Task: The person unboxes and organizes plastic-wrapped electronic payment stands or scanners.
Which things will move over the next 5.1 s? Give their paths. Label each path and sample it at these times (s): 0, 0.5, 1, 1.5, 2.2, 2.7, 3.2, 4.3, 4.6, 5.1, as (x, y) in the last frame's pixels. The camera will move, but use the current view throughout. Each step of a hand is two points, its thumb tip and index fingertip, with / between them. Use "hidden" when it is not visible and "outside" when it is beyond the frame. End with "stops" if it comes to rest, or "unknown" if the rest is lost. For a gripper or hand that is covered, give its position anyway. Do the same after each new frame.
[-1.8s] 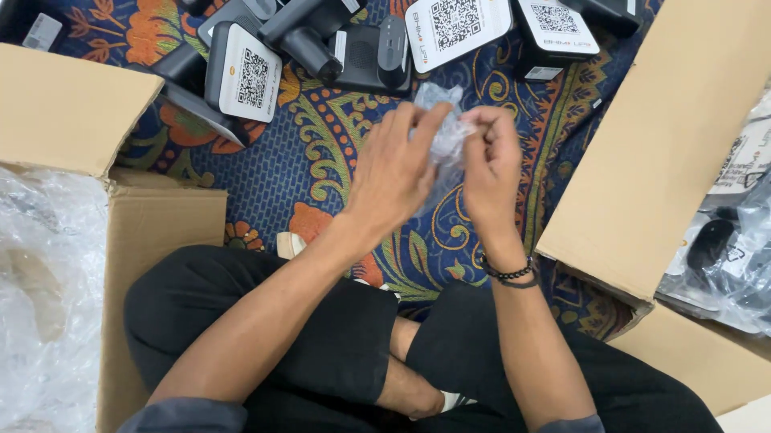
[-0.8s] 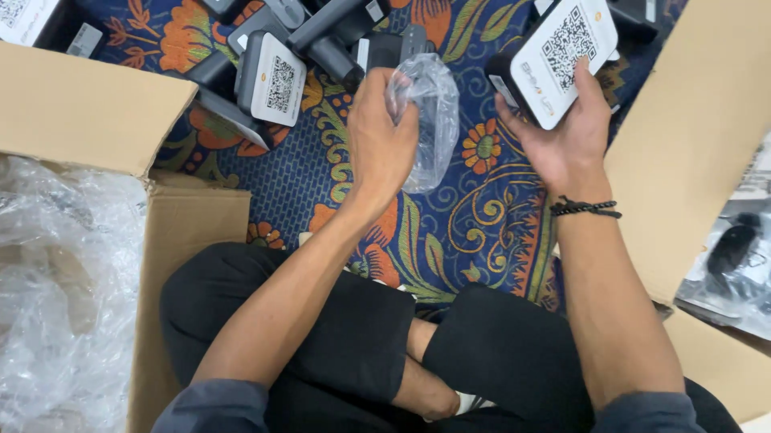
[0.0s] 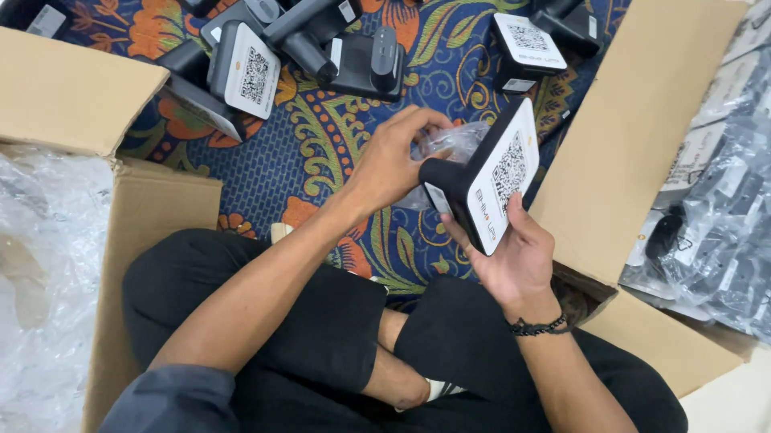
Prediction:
black QR payment stand: (492, 174) (495, 172) (538, 158) (503, 157) (521, 164) (484, 158) (511, 157) (499, 161) (501, 162) (464, 157)
clear plastic bag: (443, 150) (428, 137) (418, 126) (437, 130) (424, 151) (409, 168) (444, 122) (446, 129) (460, 135) (430, 136)
left hand: (448, 157)/(449, 129) (435, 134)/(451, 120) (460, 156)/(477, 142) (429, 110)/(454, 105) (422, 102)/(426, 98) (422, 102)/(451, 114) (450, 145)/(465, 114) (424, 168)/(440, 142) (433, 169)/(437, 156) (464, 205)/(472, 179)
right hand: (518, 194)/(487, 173) (486, 200)/(484, 166) (515, 187)/(508, 157) (497, 187)/(484, 160) (529, 202)/(502, 168) (475, 196)/(494, 143) (485, 186)/(493, 159) (517, 181)/(497, 170) (502, 188)/(493, 172) (481, 194)/(469, 181)

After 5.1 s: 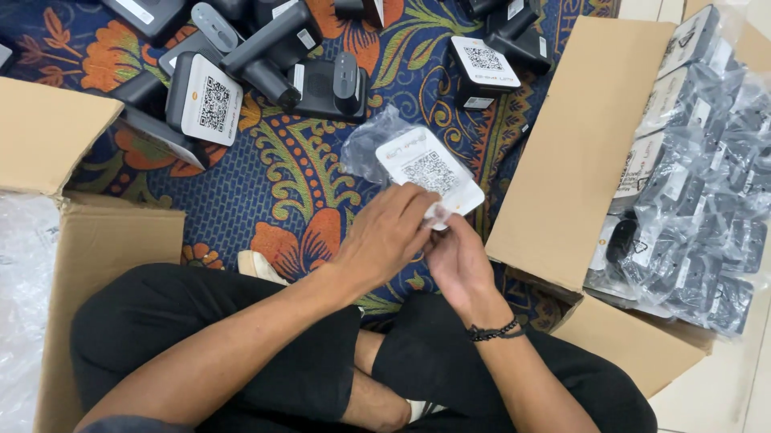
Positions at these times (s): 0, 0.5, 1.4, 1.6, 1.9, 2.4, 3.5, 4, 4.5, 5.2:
black QR payment stand: (429, 176) (377, 190) (435, 175) (443, 177) (447, 169) (394, 142) (397, 155) (404, 165) (411, 172) (429, 204)
clear plastic bag: (395, 156) (367, 185) (434, 180) (441, 181) (446, 172) (399, 155) (389, 147) (393, 155) (404, 157) (435, 194)
left hand: (431, 225)/(437, 199) (442, 265)/(466, 251) (410, 233)/(419, 216) (411, 228)/(418, 214) (422, 231)/(416, 215) (392, 167)/(398, 151) (397, 174)/(397, 154) (406, 190)/(412, 182) (394, 160)/(349, 129) (404, 176)/(420, 172)
right hand: (449, 211)/(437, 197) (419, 241)/(412, 223) (442, 213)/(436, 200) (442, 211)/(439, 194) (439, 209)/(434, 198) (419, 226)/(437, 184) (417, 214)/(441, 165) (437, 201)/(462, 166) (434, 206)/(441, 179) (424, 245)/(470, 175)

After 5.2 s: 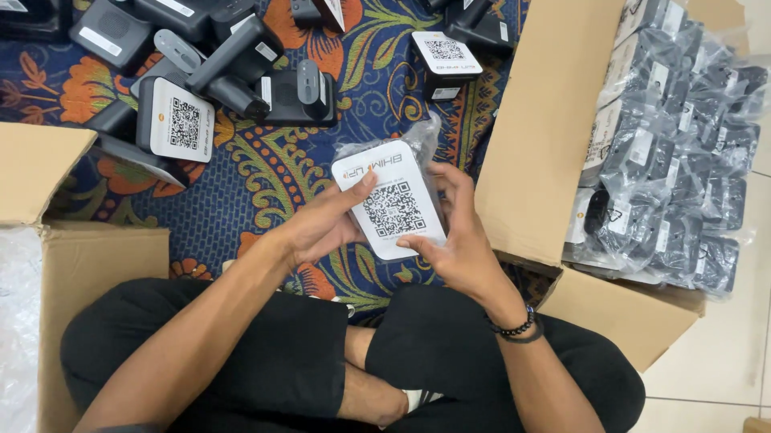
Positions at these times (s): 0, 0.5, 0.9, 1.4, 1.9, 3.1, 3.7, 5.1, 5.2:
black QR payment stand: (390, 201) (543, 224) (614, 249) (612, 204) (591, 198) (613, 199) stops
clear plastic bag: (395, 190) (544, 224) (623, 247) (615, 202) (593, 196) (615, 199) stops
clear plastic bag: hidden hidden hidden hidden hidden hidden hidden (64, 224) (133, 195)
left hand: (368, 176)/(390, 171) (534, 259)/(581, 205) (616, 257)/(684, 230) (630, 197)/(664, 172) (622, 229)/(629, 191) (439, 189)/(451, 180) (13, 254)/(13, 229) (1, 250)/outside (12, 237)/outside
right hand: (396, 242)/(434, 169) (546, 270)/(589, 190) (638, 271)/(693, 244) (579, 233)/(640, 210) (568, 235)/(624, 193) (460, 228)/(485, 187) (39, 272)/(13, 243) (109, 175)/(111, 166) (193, 140)/(199, 147)

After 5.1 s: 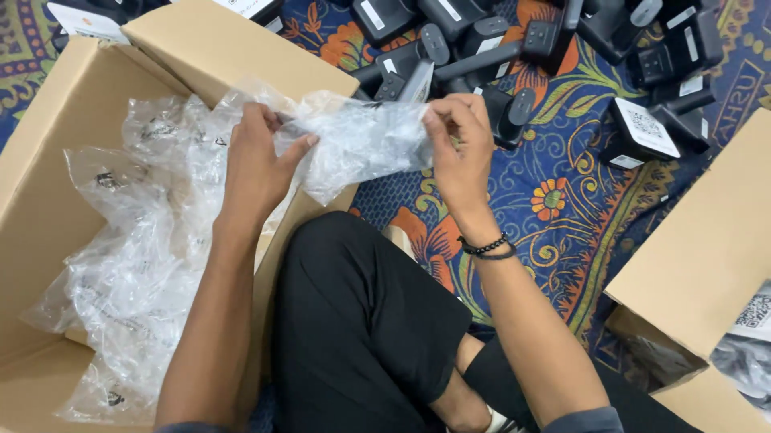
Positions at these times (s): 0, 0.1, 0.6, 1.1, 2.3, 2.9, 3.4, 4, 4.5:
black QR payment stand: (638, 132) (638, 132) (638, 132) (638, 132) (638, 132) (638, 132) (638, 132) (638, 132) (658, 125)
clear plastic bag: (367, 138) (408, 137) (588, 200) (583, 213) (619, 156) (613, 122) (603, 102) (564, 99) (573, 85)
crumpled clear plastic bag: (283, 132) (295, 133) (311, 137) hidden hidden hidden hidden hidden hidden
left hand: (312, 139)/(274, 113) (317, 133)/(274, 119) (312, 127)/(294, 115) (292, 176)/(289, 166) (553, 102)/(542, 111) (544, 87)/(527, 99) (611, 146)/(595, 147) (556, 84)/(547, 95) (587, 108)/(574, 95)
right hand: (426, 116)/(429, 111) (478, 114)/(475, 120) (626, 162)/(619, 163) (610, 192)/(607, 188) (679, 184)/(679, 178) (705, 173)/(692, 174) (615, 166)/(616, 163) (620, 155)/(657, 156) (641, 129)/(701, 139)

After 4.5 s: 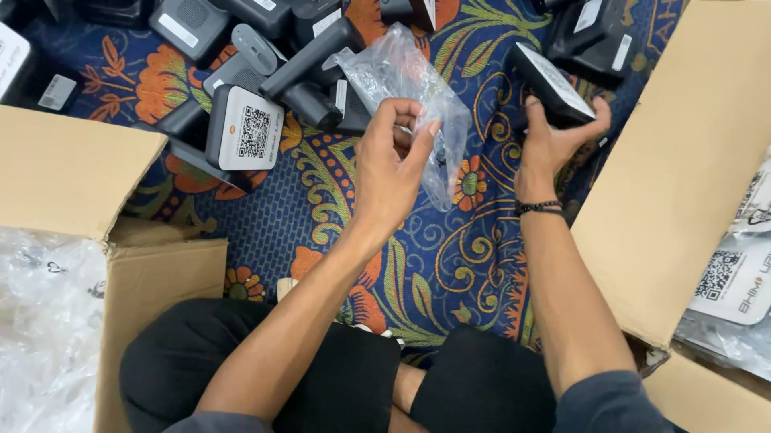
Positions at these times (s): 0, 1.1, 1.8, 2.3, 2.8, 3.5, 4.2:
black QR payment stand: (552, 87) (479, 229) (441, 266) (465, 237) (494, 227) (448, 222) (470, 176)
clear plastic bag: (413, 102) (410, 99) (501, 210) (528, 121) (475, 160) (474, 170) (477, 175)
left hand: (436, 126)/(420, 111) (435, 139)/(427, 129) (477, 206)/(483, 198) (456, 158)/(456, 167) (460, 176)/(455, 186) (471, 171)/(459, 169) (504, 247)/(505, 237)
right hand: (531, 100)/(598, 96) (520, 272)/(472, 197) (475, 316)/(455, 226) (484, 272)/(493, 209) (503, 261)/(501, 207) (445, 243)/(494, 189) (489, 229)/(531, 214)

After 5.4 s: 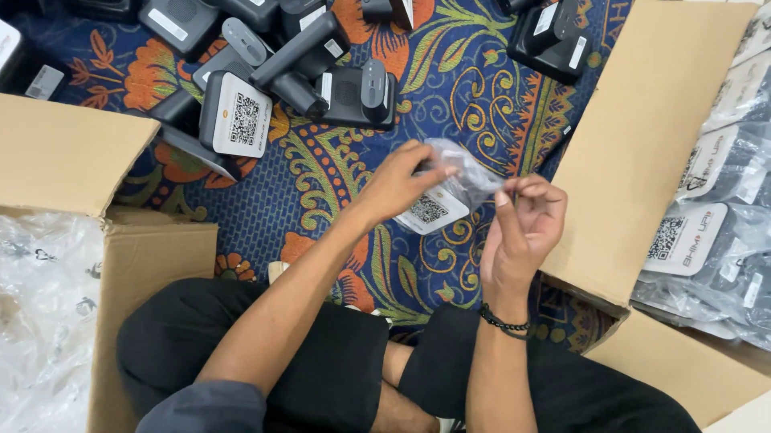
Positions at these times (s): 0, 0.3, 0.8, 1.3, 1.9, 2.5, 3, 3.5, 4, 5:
black QR payment stand: (434, 202) (423, 199) (420, 201) (429, 208) (455, 188) (619, 208) outside outside outside outside
clear plastic bag: (455, 178) (431, 179) (420, 190) (432, 204) (449, 185) (623, 199) outside outside outside outside
left hand: (452, 175)/(441, 161) (430, 151)/(427, 163) (436, 155)/(423, 129) (449, 200)/(444, 176) (437, 170)/(415, 142) (582, 226)/(564, 144) (737, 350)/outside (740, 364)/outside (717, 362)/outside (716, 348)/(741, 335)
right hand: (493, 197)/(525, 193) (440, 195)/(461, 176) (416, 202)/(438, 186) (434, 200)/(484, 162) (473, 191)/(483, 182) (640, 253)/(662, 212) (720, 350)/outside (720, 359)/(759, 352) (734, 369)/outside (768, 359)/outside

